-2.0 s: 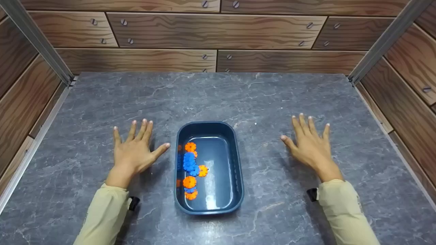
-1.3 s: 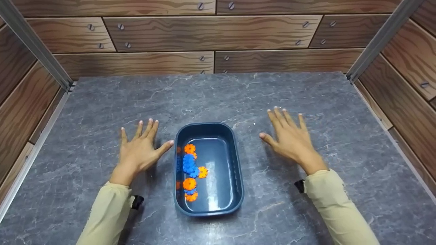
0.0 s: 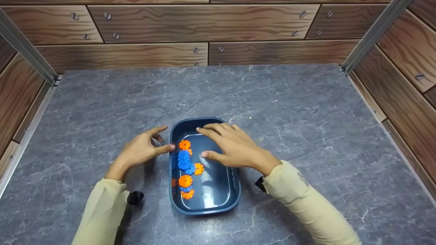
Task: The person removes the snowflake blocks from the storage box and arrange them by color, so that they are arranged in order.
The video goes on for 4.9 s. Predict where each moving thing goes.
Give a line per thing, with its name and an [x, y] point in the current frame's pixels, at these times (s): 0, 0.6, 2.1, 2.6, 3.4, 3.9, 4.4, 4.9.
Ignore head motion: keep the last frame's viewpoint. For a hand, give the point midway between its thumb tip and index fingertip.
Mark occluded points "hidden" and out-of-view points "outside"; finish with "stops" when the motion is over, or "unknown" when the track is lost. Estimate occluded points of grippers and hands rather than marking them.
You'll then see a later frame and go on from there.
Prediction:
orange snowflake block: [185, 181] [185, 181] [185, 181] [185, 181] [188, 172] [197, 156] [214, 141] [231, 130]
right hand: [207, 143] [197, 160] [192, 182] [193, 182] [195, 175] [206, 159] [222, 144] [238, 135]

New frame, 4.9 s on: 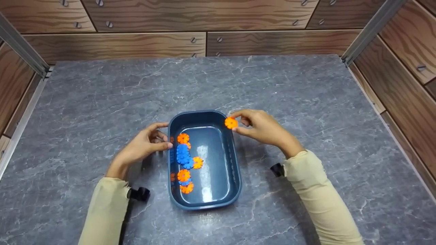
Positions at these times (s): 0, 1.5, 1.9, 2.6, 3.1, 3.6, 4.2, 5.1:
orange snowflake block: [231, 123] [246, 128] [246, 130] stops
right hand: [237, 128] [252, 133] [252, 134] [254, 135] [254, 135] [254, 133] [252, 124] [223, 136]

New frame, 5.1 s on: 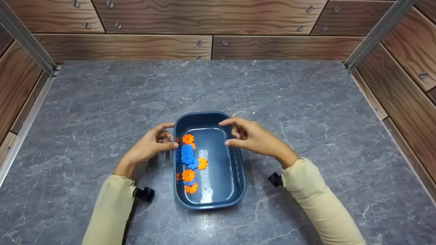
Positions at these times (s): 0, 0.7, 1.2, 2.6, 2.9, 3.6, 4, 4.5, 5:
orange snowflake block: [188, 176] [188, 176] [188, 176] [188, 176] [189, 176] [192, 172] [196, 164] [207, 149] [226, 135]
right hand: [228, 138] [202, 154] [195, 165] [195, 178] [196, 179] [197, 175] [202, 168] [214, 154] [231, 140]

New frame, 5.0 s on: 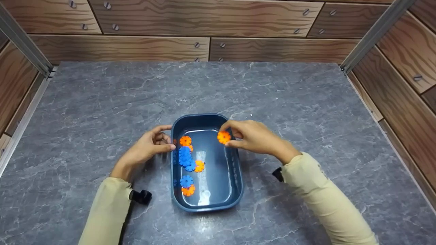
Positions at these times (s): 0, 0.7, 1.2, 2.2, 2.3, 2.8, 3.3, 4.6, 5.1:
orange snowflake block: [223, 137] [249, 126] [259, 125] [262, 133] stops
right hand: [229, 142] [254, 131] [264, 129] [266, 136] [266, 137] [265, 138] [266, 138] [256, 131] [243, 134]

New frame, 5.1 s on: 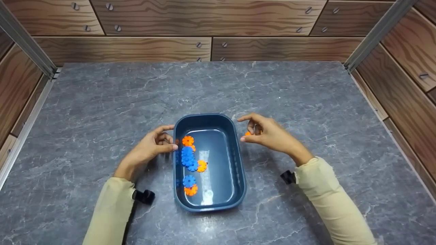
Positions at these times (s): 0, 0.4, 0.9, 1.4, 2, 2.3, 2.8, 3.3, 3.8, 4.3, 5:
blue snowflake block: [189, 181] [189, 181] [189, 181] [189, 181] [189, 181] [189, 181] [189, 181] [189, 181] [190, 182] [189, 179] [197, 165]
right hand: [245, 134] [230, 142] [213, 155] [201, 162] [193, 172] [193, 176] [196, 180] [196, 182] [197, 183] [198, 180] [206, 167]

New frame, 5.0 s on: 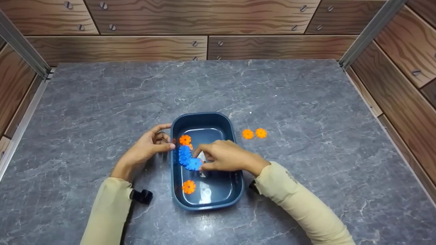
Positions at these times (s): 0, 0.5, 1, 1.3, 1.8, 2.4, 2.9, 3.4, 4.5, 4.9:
blue snowflake block: [195, 164] [214, 148] [230, 144] [240, 145] [246, 150] [251, 156] stops
right hand: [204, 166] [221, 152] [237, 149] [246, 149] [253, 153] [258, 159] [259, 159] [259, 160] [258, 149] [251, 146]

